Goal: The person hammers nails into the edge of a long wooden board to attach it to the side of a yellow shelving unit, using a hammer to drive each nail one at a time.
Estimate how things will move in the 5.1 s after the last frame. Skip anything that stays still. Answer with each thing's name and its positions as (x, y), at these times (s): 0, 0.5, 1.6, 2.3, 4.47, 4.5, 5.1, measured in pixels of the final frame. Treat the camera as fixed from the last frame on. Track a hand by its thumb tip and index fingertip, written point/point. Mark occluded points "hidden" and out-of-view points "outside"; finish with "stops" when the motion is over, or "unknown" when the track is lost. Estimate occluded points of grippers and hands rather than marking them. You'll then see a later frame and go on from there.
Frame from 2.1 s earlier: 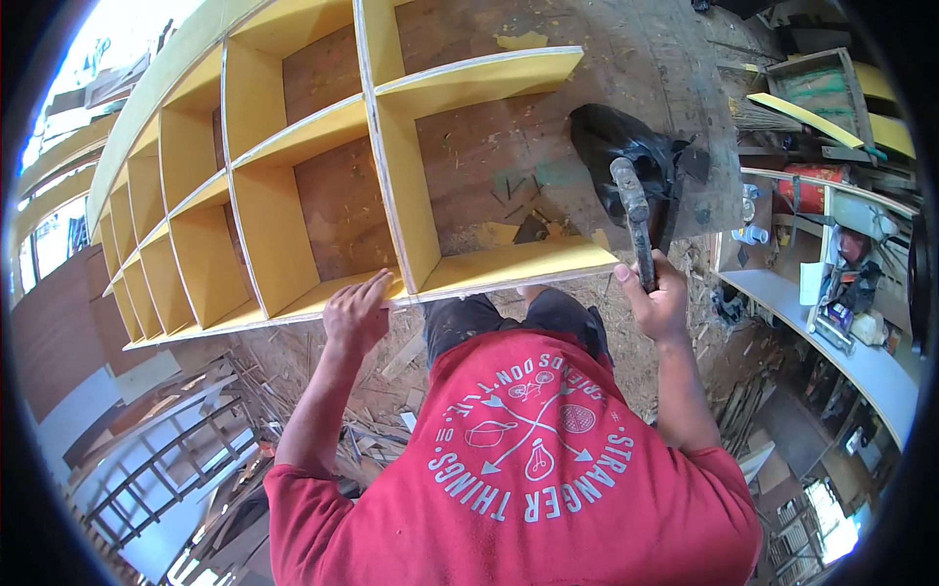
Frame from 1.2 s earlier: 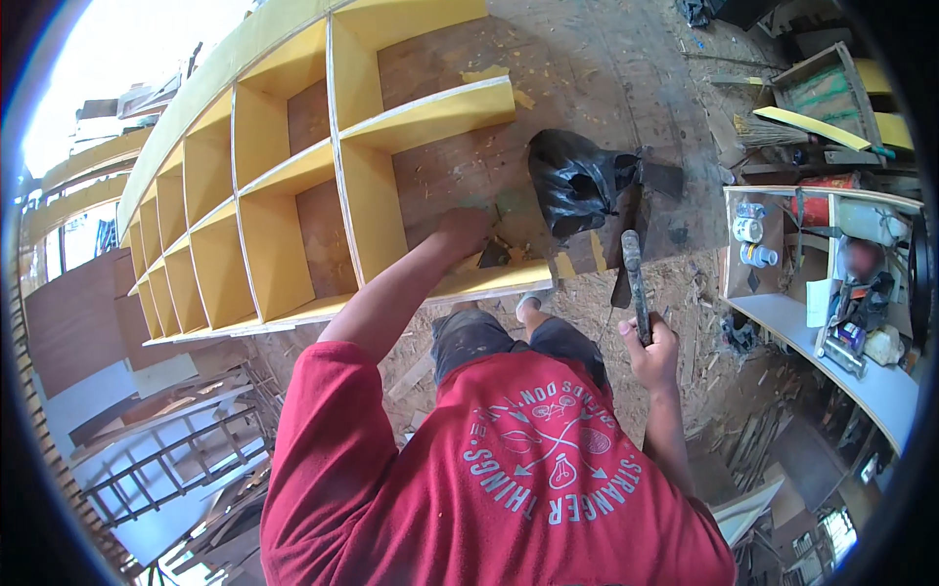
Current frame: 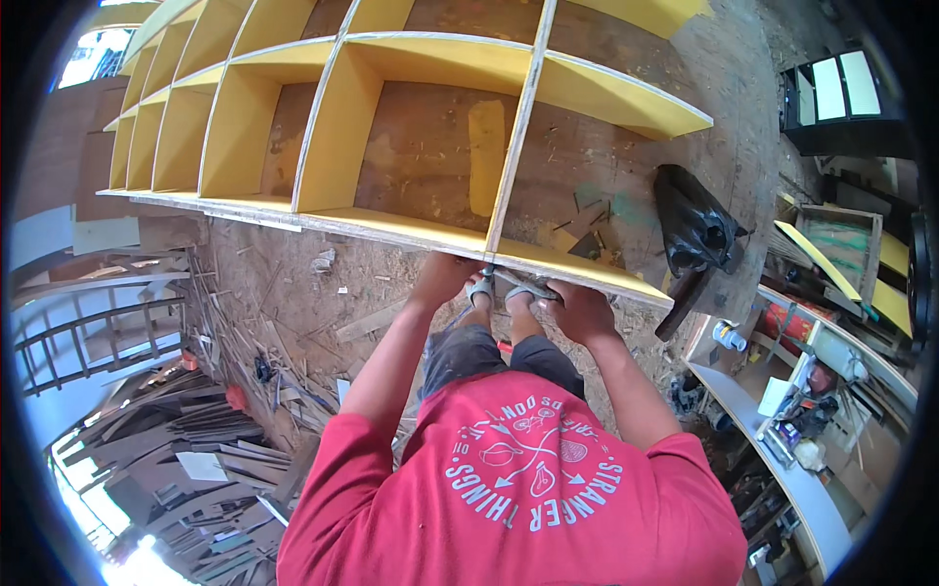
hammer: (519, 284) (532, 311) (511, 297) (523, 314) (522, 297) (520, 311) (539, 326)
left hand: (481, 260)/(484, 255) (495, 253)/(495, 244) (492, 251)/(488, 233) (416, 215)/(438, 212) (423, 206)/(440, 208) (423, 206)/(440, 208) (420, 209)/(438, 217)
right hand: (545, 303)/(552, 285) (555, 340)/(562, 325) (540, 323)/(542, 303) (549, 344)/(549, 326) (561, 320)/(570, 313) (562, 319)/(572, 312) (566, 356)/(582, 345)

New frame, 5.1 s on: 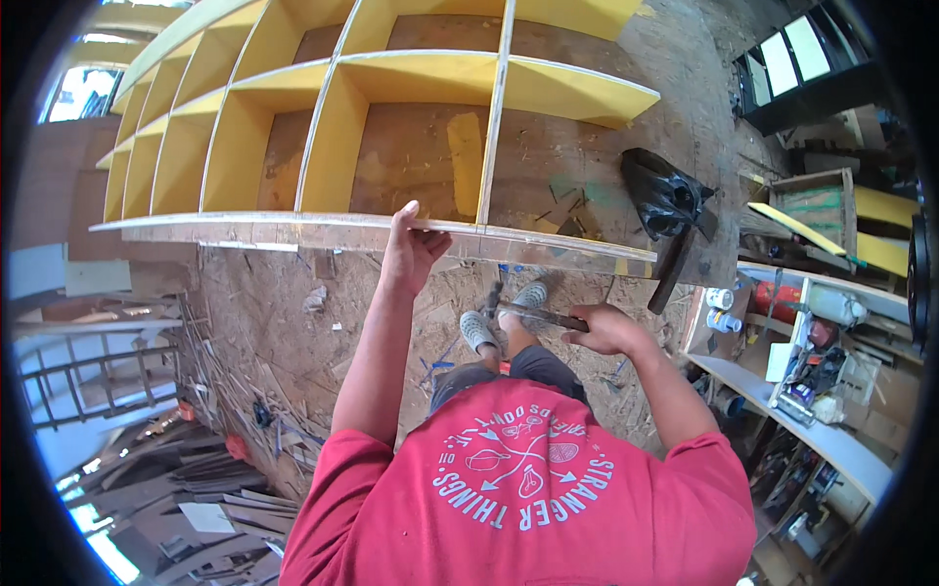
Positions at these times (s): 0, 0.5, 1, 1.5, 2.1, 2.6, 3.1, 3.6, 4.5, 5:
hammer: (534, 314) (538, 307) (501, 310) (454, 290) (448, 257) (454, 265) (434, 267) (452, 238) (451, 227) (455, 242)
left hand: (412, 207)/(428, 217) (412, 226)/(427, 193) (410, 239)/(431, 226) (414, 227)/(430, 202) (410, 212)/(423, 186) (426, 233)/(438, 213) (413, 211)/(426, 185) (410, 207)/(420, 189) (410, 203)/(425, 175) (413, 211)/(423, 191)
right hand: (565, 337)/(579, 326) (540, 348)/(545, 347) (467, 334)/(451, 330) (417, 287)/(401, 279) (411, 246)/(396, 233) (424, 246)/(416, 237) (416, 239)/(408, 220) (417, 227)/(403, 216) (409, 217)/(400, 206) (417, 234)/(414, 229)

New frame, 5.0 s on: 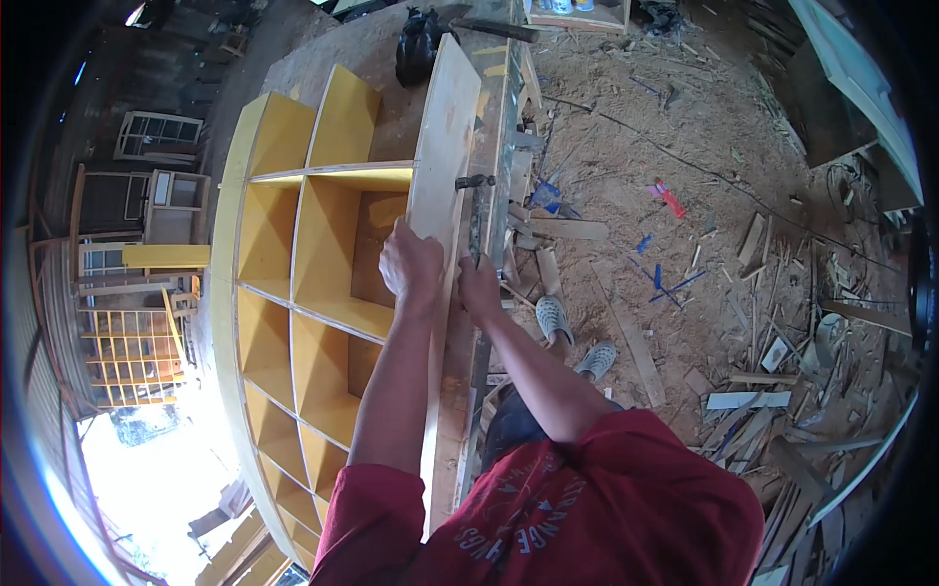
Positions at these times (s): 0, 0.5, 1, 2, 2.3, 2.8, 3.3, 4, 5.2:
hammer: (475, 217) (545, 206) (584, 141) (496, 157) (509, 131) (532, 126) (520, 142) (500, 150) (505, 151)
left hand: (425, 242)/(410, 233) (389, 208)/(378, 209) (452, 137)/(456, 134) (411, 195)/(418, 194) (486, 197)/(492, 204) (475, 188)/(475, 191) (476, 188)/(473, 191) (472, 187)/(472, 190) (417, 231)/(424, 233)
right hand: (462, 251)/(464, 259) (556, 250)/(560, 265) (589, 182)/(599, 193) (518, 116)/(510, 110) (524, 89)/(513, 88) (551, 88)/(539, 86) (530, 100)/(519, 103) (514, 109)/(507, 114) (514, 110)/(504, 121)

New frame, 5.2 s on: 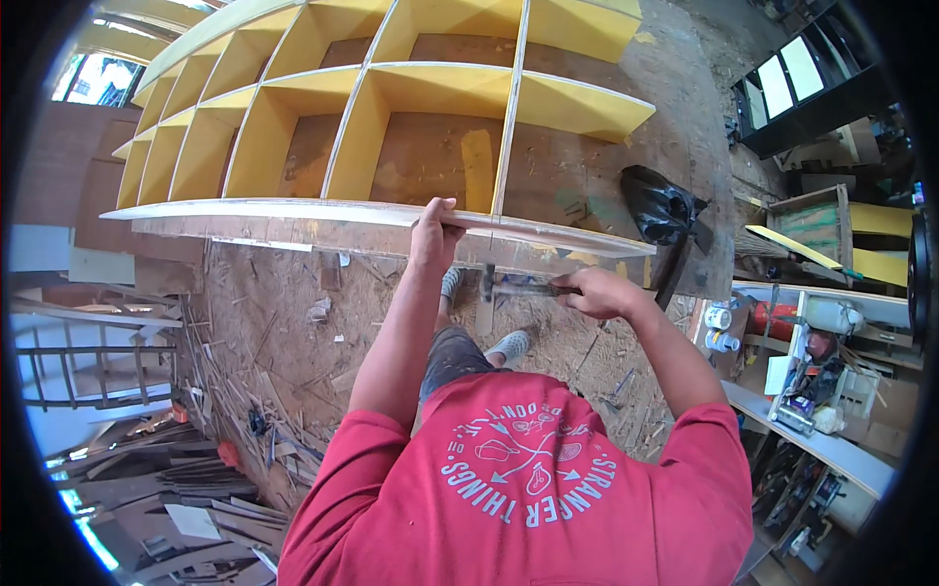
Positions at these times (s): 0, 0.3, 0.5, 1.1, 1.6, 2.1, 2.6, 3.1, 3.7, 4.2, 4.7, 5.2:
hammer: (522, 287) (517, 280) (523, 312) (521, 297) (524, 317) (527, 272) (533, 258) (525, 313) (530, 274) (516, 309) (528, 272) (540, 273)
left hand: (444, 199)/(445, 203) (444, 199)/(445, 204) (442, 199)/(445, 203) (443, 197)/(448, 202) (446, 197)/(449, 201) (447, 195)/(451, 199) (447, 196)/(452, 200) (459, 220)/(461, 225) (454, 222)/(449, 230) (449, 208)/(447, 213) (454, 216)/(455, 220) (453, 221)/(456, 224)
right hand: (562, 303)/(556, 286) (555, 297)/(547, 278) (565, 310)/(553, 298) (566, 302)/(559, 286) (568, 317)/(561, 306) (563, 294)/(559, 281) (577, 300)/(571, 288) (559, 329)/(556, 317) (574, 293)/(572, 282) (563, 314)/(551, 301) (568, 294)/(559, 278) (577, 291)/(575, 276)

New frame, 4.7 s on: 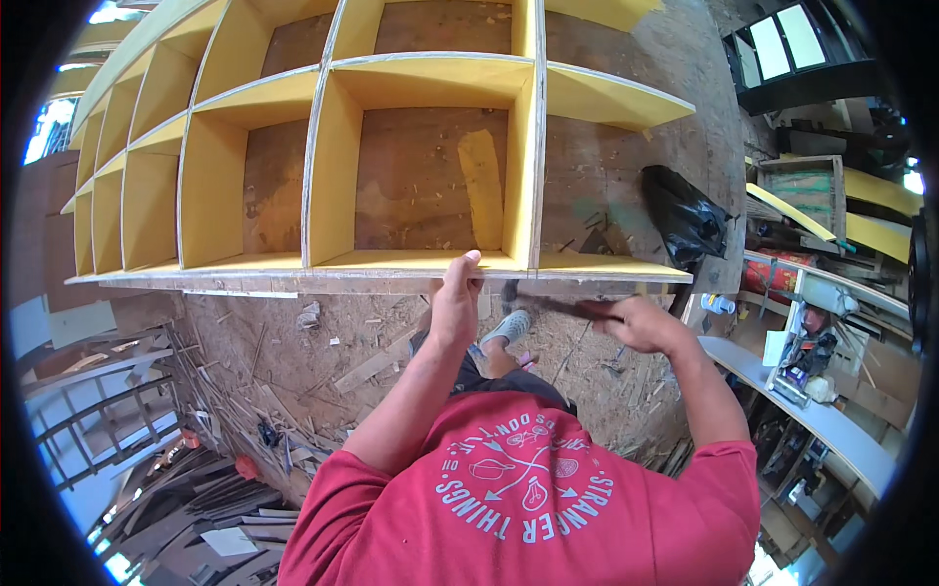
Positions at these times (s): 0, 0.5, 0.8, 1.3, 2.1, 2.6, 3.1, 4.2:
hammer: (552, 303) (563, 300) (554, 342) (570, 322) (592, 395) (593, 391) (596, 400) (499, 330)
left hand: (467, 255)/(468, 258) (465, 258)/(468, 258) (452, 245)/(455, 247) (515, 285)/(513, 289) (575, 205)/(567, 193) (576, 206)/(571, 197) (594, 211)/(588, 204) (385, 365)/(386, 360)
right hand: (598, 330)/(586, 308) (605, 322)/(600, 301) (597, 352)/(580, 335) (599, 360)/(596, 335) (588, 431)/(598, 410) (594, 426)/(605, 406) (592, 435)/(600, 413) (507, 385)/(520, 374)

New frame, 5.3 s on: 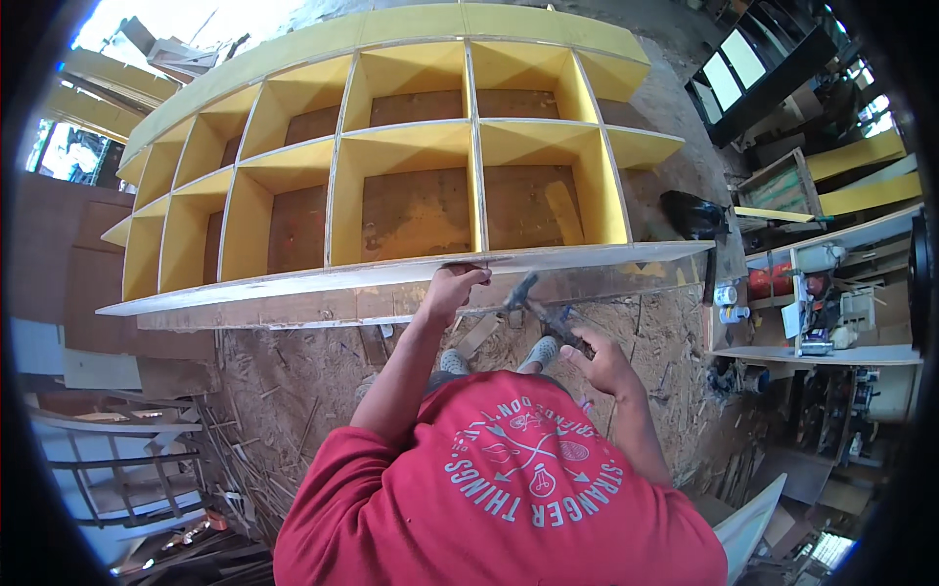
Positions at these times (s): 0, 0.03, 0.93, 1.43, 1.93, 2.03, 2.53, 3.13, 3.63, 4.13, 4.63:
hammer: (546, 316) (546, 318) (523, 313) (583, 269) (617, 182) (605, 187) (622, 182) (601, 275) (711, 223) (733, 239) (729, 237)
small metal nail: (486, 268) (487, 268) (499, 271) (519, 266) stops
left hand: (488, 272)/(487, 276) (488, 272)/(486, 276) (478, 272)/(478, 274) (476, 270)/(469, 288) (488, 212)/(456, 229) (477, 212)/(455, 231) (503, 211)/(481, 234) (506, 232)/(485, 246) stops
right hand: (566, 349)/(569, 334) (567, 348)/(569, 332) (561, 323)/(545, 304) (604, 306)/(611, 297) (615, 219)/(636, 219) (611, 222)/(628, 220) (630, 220)/(641, 221) (614, 307)/(625, 299) (696, 241)/(704, 246) (718, 233)/(722, 239) (711, 237)/(717, 238)

